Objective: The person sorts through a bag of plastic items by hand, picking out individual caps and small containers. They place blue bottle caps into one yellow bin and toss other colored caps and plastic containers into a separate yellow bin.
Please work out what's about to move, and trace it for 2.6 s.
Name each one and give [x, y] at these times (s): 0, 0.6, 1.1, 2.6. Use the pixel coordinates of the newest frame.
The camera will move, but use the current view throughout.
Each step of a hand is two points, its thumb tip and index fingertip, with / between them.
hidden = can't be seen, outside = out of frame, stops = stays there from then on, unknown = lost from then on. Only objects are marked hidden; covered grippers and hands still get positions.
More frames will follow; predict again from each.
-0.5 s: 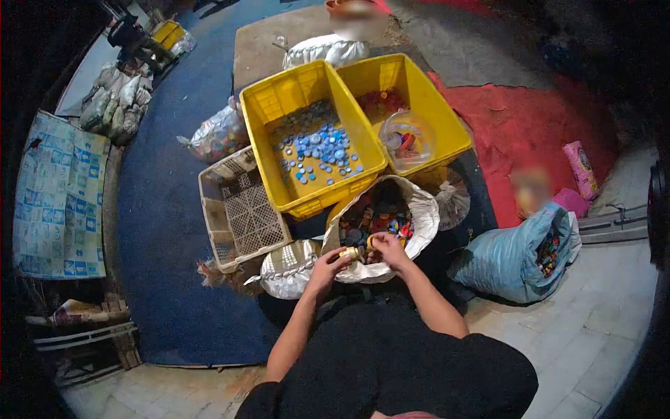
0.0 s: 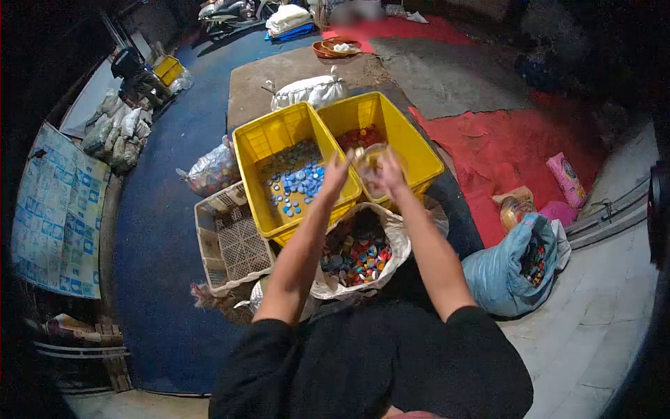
left hand: [350, 157]/[341, 154] [336, 264]/[335, 260] [332, 271]/[332, 269] [345, 266]/[343, 259]
right hand: [381, 155]/[378, 149] [369, 260]/[370, 255] [359, 273]/[362, 268] [359, 259]/[361, 256]

